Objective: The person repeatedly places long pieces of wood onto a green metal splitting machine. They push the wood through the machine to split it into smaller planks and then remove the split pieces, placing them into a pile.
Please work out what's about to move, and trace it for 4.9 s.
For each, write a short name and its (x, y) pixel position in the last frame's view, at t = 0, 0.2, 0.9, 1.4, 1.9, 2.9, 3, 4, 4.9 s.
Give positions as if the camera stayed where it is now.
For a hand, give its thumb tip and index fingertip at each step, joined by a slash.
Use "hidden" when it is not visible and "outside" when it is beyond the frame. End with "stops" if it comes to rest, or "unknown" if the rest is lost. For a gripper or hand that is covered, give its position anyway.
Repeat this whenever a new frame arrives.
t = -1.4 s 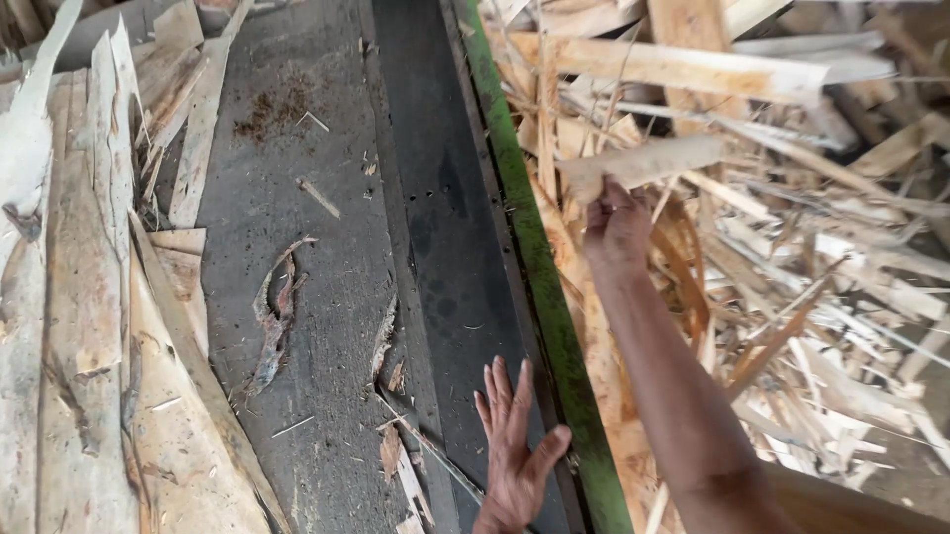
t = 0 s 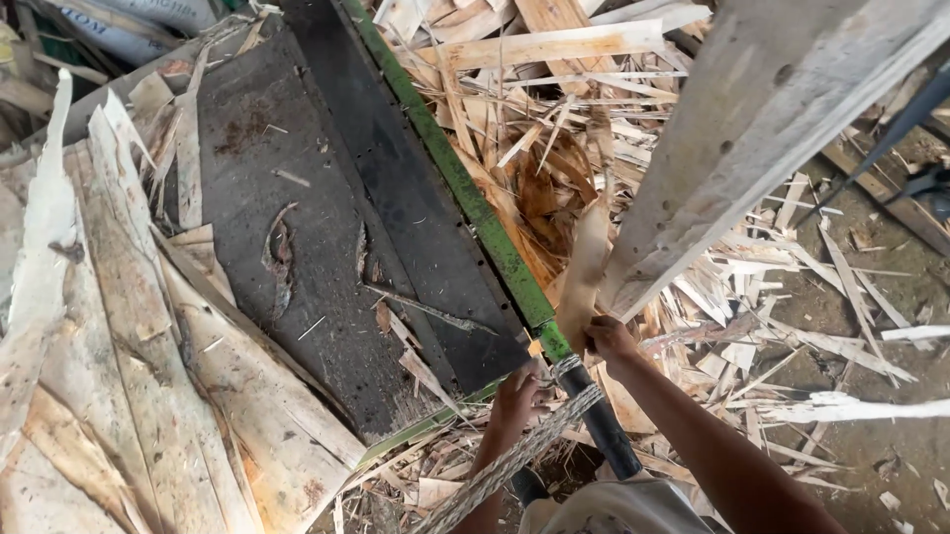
pale wood veneer strip: (585, 270) (570, 281) (399, 298) (379, 259) (367, 251) (473, 273) (477, 269) (489, 228) (448, 238)
green cutter blade lever with black handle: (487, 230) (487, 230) (479, 205) (479, 195) (455, 191) (503, 183) (505, 182) (508, 175) (512, 167)
left hand: (534, 369)/(535, 362) (547, 370)/(547, 372) (330, 348)/(330, 338) (294, 297)/(298, 297) (292, 298)/(292, 293) (499, 354)/(490, 346) (507, 345)/(491, 335) (511, 295)/(494, 266) (488, 307)/(458, 298)
right hand: (585, 326)/(579, 325) (573, 344)/(567, 341) (591, 391)/(571, 347) (576, 373)/(579, 340) (550, 376)/(557, 355) (603, 377)/(610, 348) (607, 376)/(615, 346) (611, 363)/(619, 341) (613, 370)/(622, 343)

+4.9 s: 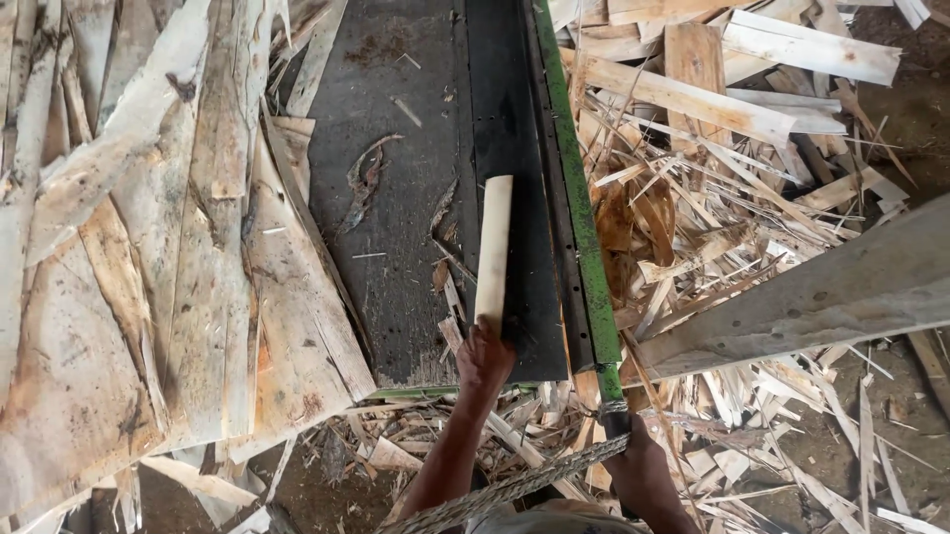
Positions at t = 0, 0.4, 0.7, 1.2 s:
pale wood veneer strip: (493, 258) (520, 260) stops
left hand: (503, 336)/(478, 317) (511, 326)/(508, 298) (522, 323)/(516, 294) (517, 322)/(509, 292)

